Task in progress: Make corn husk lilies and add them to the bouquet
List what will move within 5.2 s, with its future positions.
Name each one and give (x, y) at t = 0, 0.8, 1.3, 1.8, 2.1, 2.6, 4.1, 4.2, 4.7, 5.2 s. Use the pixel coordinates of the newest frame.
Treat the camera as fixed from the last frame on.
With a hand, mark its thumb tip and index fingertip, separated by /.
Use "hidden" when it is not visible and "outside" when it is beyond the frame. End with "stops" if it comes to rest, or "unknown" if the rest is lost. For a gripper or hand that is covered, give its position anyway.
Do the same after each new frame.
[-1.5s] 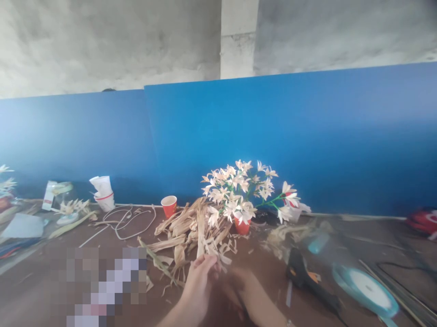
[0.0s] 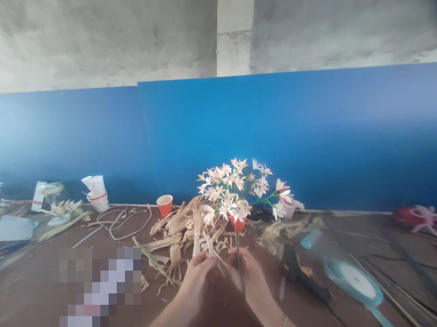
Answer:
black-handled scissors: (240, 263) (244, 258) (235, 266) (238, 267) (237, 266) (234, 269) (230, 277) (228, 274) (228, 278) (230, 281)
small corn husk petal: (226, 266) (229, 264) (224, 263) (225, 263) (225, 262) (222, 262) (217, 260) stops
right hand: (233, 257)/(231, 256) (234, 258)/(233, 255) (228, 266)/(228, 263) (230, 263)/(228, 260) (230, 263)/(229, 260) (231, 274)/(228, 271) (218, 291)/(217, 283) (218, 291)/(217, 283) (217, 290)/(216, 282) (216, 289)/(217, 286)

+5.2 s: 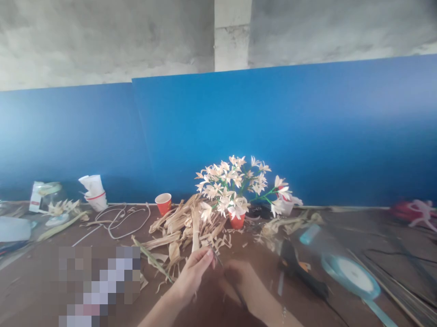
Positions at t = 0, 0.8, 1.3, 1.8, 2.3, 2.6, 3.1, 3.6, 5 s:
black-handled scissors: (229, 278) (244, 264) (242, 261) (236, 257) (236, 259) (234, 262) (231, 275) (215, 255) (203, 238)
small corn husk petal: (214, 259) (233, 261) (235, 272) hidden hidden hidden hidden hidden hidden
left hand: (211, 250)/(211, 270) (223, 269)/(224, 274) (203, 252)/(211, 251) (178, 240)/(183, 237) (174, 251)/(175, 255) (172, 247)/(173, 250) (197, 245)/(194, 249) (159, 232)/(166, 230) (173, 233)/(180, 235)
right hand: (215, 286)/(216, 283) (231, 254)/(234, 258) (239, 261)/(233, 257) (245, 265)/(235, 259) (243, 266)/(233, 260) (242, 269)/(233, 263) (238, 277)/(228, 272) (227, 262)/(216, 260) (212, 246)/(201, 237)

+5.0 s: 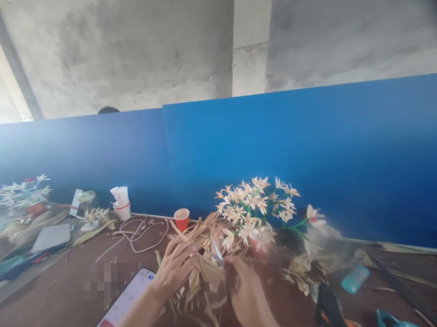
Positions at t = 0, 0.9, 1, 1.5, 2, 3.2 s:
black-handled scissors: (224, 267) (258, 264) (257, 266) (231, 287) (227, 280) (247, 264)
large tapered corn husk: (203, 262) (210, 248) (208, 248) (189, 253) (194, 257) (212, 263)
left hand: (193, 257)/(199, 259) (228, 251)/(229, 253) (224, 247)/(224, 246) (207, 244)/(207, 243) (210, 249)/(209, 248) (229, 267)/(230, 261)
right hand: (234, 279)/(222, 265) (254, 268)/(250, 255) (251, 266)/(248, 254) (212, 294)/(218, 291) (213, 287)/(225, 305) (236, 286)/(230, 272)

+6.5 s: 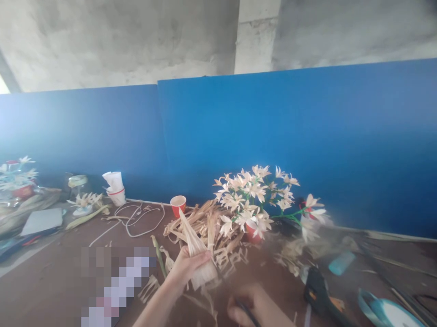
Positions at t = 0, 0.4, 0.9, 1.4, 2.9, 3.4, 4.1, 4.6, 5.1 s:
black-handled scissors: (244, 309) (247, 312) (248, 315) (247, 316) (246, 317) (246, 317) (247, 316) (247, 310) (244, 306)
right hand: (233, 314)/(231, 313) (239, 318)/(238, 322) (240, 323)/(235, 316) (239, 325)/(234, 319) outside outside outside (240, 319)/outside (234, 314)/(235, 316)

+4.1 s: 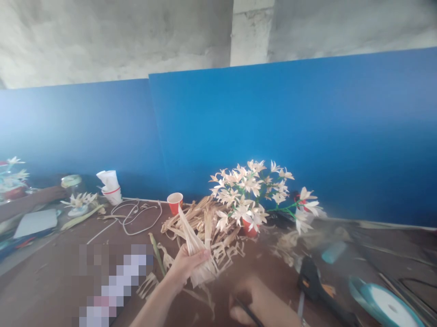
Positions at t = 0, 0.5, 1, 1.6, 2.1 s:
black-handled scissors: (243, 306) (243, 300) (240, 297) (237, 300) (252, 312)
left hand: (210, 251)/(208, 255) (208, 247)/(206, 251) (208, 245)/(207, 247) (205, 247)/(207, 248) (222, 252)/(221, 250)
right hand: (238, 318)/(235, 322) (237, 309)/(242, 317) (231, 304)/(232, 306) (227, 304)/(224, 302) (248, 318)/(247, 324)

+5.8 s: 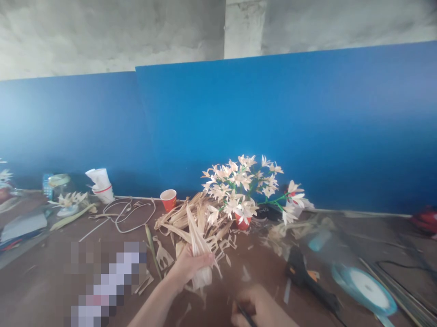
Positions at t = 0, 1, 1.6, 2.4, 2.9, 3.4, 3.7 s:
left hand: (215, 255)/(211, 257) (212, 248)/(209, 251) (215, 250)/(210, 251) (213, 248)/(209, 251) (210, 246)/(206, 249) (210, 246)/(209, 244) (210, 246)/(208, 243)

